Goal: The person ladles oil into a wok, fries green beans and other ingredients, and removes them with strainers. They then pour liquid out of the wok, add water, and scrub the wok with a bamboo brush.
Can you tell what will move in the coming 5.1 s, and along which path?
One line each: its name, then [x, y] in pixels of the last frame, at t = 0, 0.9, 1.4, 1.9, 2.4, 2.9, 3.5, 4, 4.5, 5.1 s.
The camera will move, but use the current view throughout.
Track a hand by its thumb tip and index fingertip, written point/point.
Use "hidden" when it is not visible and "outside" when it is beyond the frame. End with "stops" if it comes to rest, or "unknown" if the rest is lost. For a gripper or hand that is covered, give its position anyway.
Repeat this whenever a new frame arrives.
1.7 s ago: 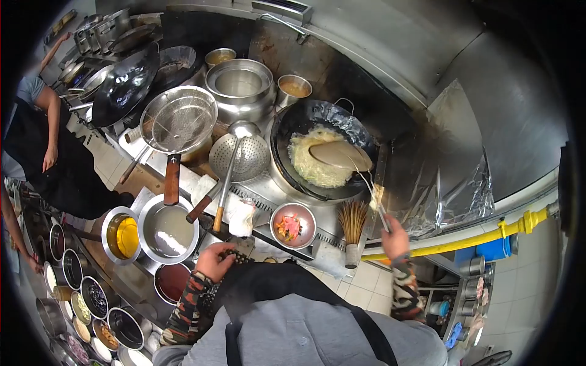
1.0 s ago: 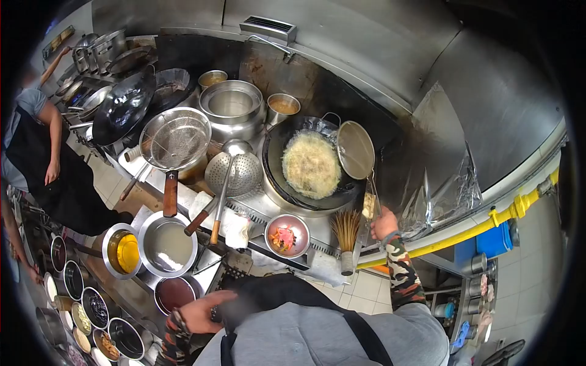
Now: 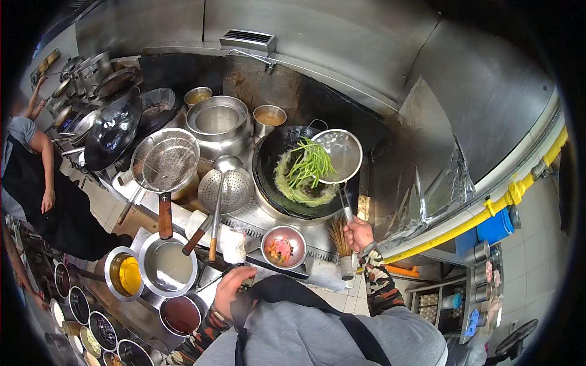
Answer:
fine mesh skimmer with metal handle: [338, 158] [315, 157] [352, 153] [312, 173] [326, 145] [313, 160] [315, 181] stops
left hand: [257, 292]/[254, 272] [256, 291]/[254, 268] [258, 292]/[256, 269] [258, 292]/[255, 268] [262, 290]/[254, 266] [263, 291]/[261, 267] [263, 292]/[259, 276] [269, 294]/[267, 278] [272, 294]/[273, 277] [270, 297]/[272, 280]
right hand: [349, 222]/[347, 219] [342, 225]/[343, 215] [362, 221]/[363, 211] [328, 228]/[327, 226] [346, 217]/[342, 210] [345, 225]/[342, 216] [305, 296]/[305, 294] [300, 292]/[303, 286] [303, 298]/[301, 292] [296, 300]/[299, 296]

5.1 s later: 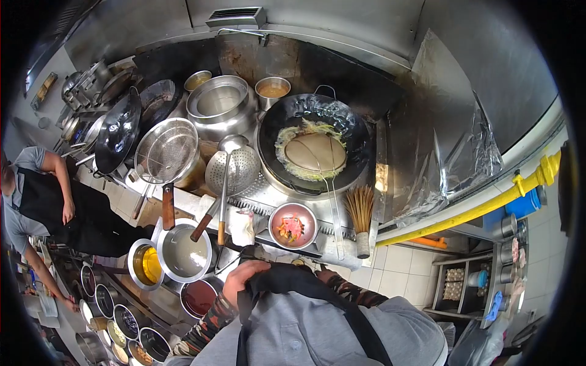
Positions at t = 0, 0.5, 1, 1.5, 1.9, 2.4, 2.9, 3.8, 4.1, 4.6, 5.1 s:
fine mesh skimmer with metal handle: [316, 154] [316, 154] [316, 154] [306, 155] [320, 144] [324, 122] [338, 119] [332, 120] [328, 111] [325, 152] [314, 119]
left hand: [266, 284]/[267, 267] [266, 284]/[269, 267] [263, 284]/[265, 267] [263, 279]/[263, 261] [256, 281]/[257, 264] [262, 284]/[262, 265] [260, 284]/[260, 266] [254, 281]/[255, 264] stops
right hand: [312, 279]/[316, 273] [313, 280]/[317, 273] [314, 283]/[314, 276] [332, 253]/[339, 240] [383, 219]/[381, 205] [379, 195]/[380, 193] [367, 187]/[363, 188] [359, 195]/[356, 195] [363, 189]/[358, 190] [341, 208]/[340, 211] [344, 186]/[342, 187]

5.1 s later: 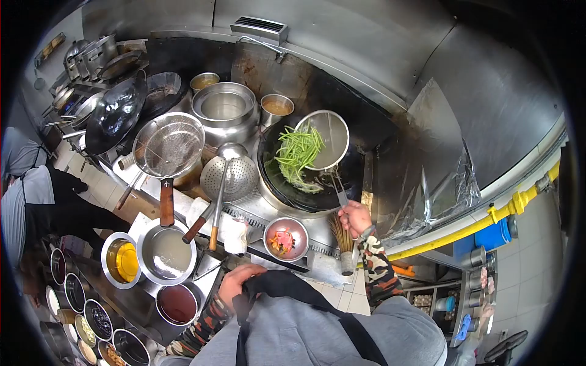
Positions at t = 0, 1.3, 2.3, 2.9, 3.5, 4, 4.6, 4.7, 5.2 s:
fine mesh skimmer with metal handle: [323, 143] [319, 149] [340, 177] [313, 160] [316, 158] [256, 149] [240, 150] [239, 149] [337, 137]
long steel ladle with wooden grip: [223, 184] [227, 177] [221, 154] [238, 145] [238, 146] [183, 152] [176, 150] [181, 147] [197, 146]
left hand: [261, 288]/[264, 270] [226, 215]/[224, 221] [221, 267]/[212, 261] [230, 267]/[221, 259] [229, 265]/[221, 256] [203, 266]/[193, 259] [201, 265]/[191, 258] [202, 264]/[193, 256] [208, 262]/[200, 253]
right hand: [344, 206]/[342, 207] [359, 204]/[356, 198] [352, 225]/[350, 230] [334, 214]/[331, 213] [339, 221]/[336, 219] [297, 219]/[295, 220] [289, 220]/[287, 212] [291, 220]/[289, 212] [352, 214]/[348, 211]

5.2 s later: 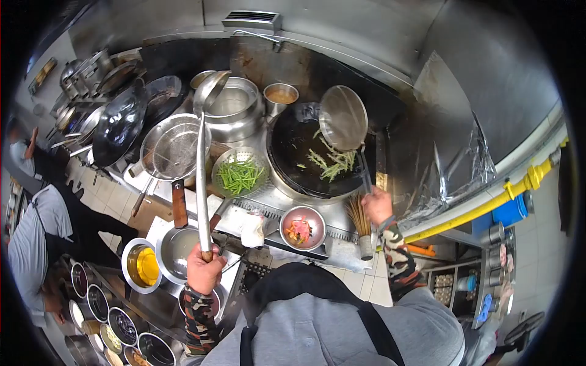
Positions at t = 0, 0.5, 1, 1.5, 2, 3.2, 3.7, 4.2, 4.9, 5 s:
fine mesh skimmer with metal handle: [344, 120] [337, 167] [322, 138] [363, 142] [322, 163] [252, 143] [263, 129] [184, 143] stops
long steel ladle with wooden grip: [201, 145] [219, 140] [225, 136] [238, 137] [231, 140] [190, 151] [171, 161] [168, 135] [237, 28] [236, 28]
left hand: [225, 258]/[215, 251] [233, 256]/[225, 249] [237, 257]/[229, 248] [245, 253]/[237, 243] [243, 255]/[234, 247] [222, 260]/[212, 254] [209, 264]/[199, 257] [205, 246]/[205, 239] [228, 275]/[232, 260] [224, 274]/[227, 261]
right hand: [367, 197]/[363, 194] [359, 213]/[356, 217] [350, 187]/[348, 187] [389, 196]/[389, 199] [366, 213]/[363, 215] [307, 200]/[305, 200] [299, 193]/[297, 194] [198, 190]/[193, 202] [262, 47]/[266, 44] [258, 44]/[262, 41]

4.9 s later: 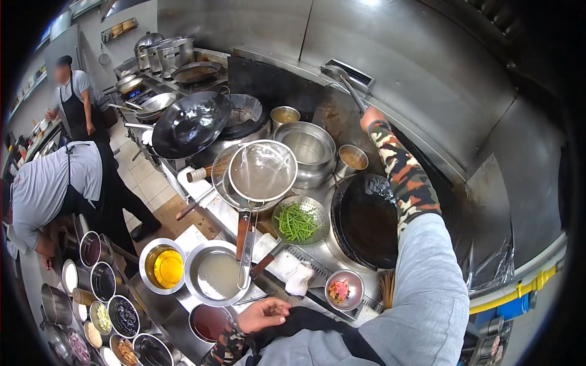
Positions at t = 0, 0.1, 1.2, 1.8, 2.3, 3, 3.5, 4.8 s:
long steel ladle with wooden grip: [349, 87] [347, 86] [327, 100] [328, 91] [317, 91] [310, 84] [313, 78] [340, 62]
left hand: [284, 319]/[290, 307] [279, 317]/[285, 306] [264, 313]/[268, 306] [267, 309]/[271, 305] [254, 313]/[257, 309] [235, 311]/[237, 309] [219, 316]/[222, 314] [220, 343]/[220, 341]
right hand: [366, 116]/[368, 114] [363, 111]/[365, 109] [347, 125]/[349, 123] [339, 121]/[342, 121] [320, 99]/[315, 102] [304, 92]/[304, 95] [307, 81]/[313, 85] [365, 43]/[365, 47]

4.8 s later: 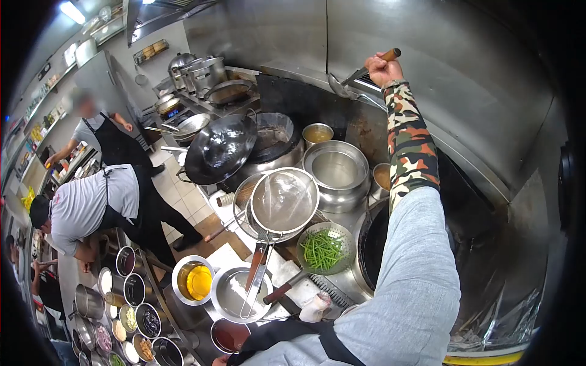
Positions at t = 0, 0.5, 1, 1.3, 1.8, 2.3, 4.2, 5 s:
long steel ladle with wooden grip: [353, 77] [366, 80] [367, 87] [357, 105] [362, 104] [362, 128] [335, 183] [341, 180]
steel swivel faucet spout: [372, 102] [372, 102] [372, 102] [372, 102] [372, 102] [379, 109] [371, 119] [371, 119]
left hand: [232, 354]/[233, 353] [234, 355]/[235, 355] [235, 355]/[235, 356] [234, 358]/[234, 359] [230, 353]/[231, 355] [231, 347]/[232, 349] outside [237, 360]/[237, 359]
right hand: [378, 51]/[379, 55] [398, 58]/[399, 64] [378, 72]/[380, 75] [368, 131]/[361, 124] [373, 129]/[366, 119] [373, 165]/[372, 155] [336, 186]/[338, 188] [348, 187]/[349, 193]

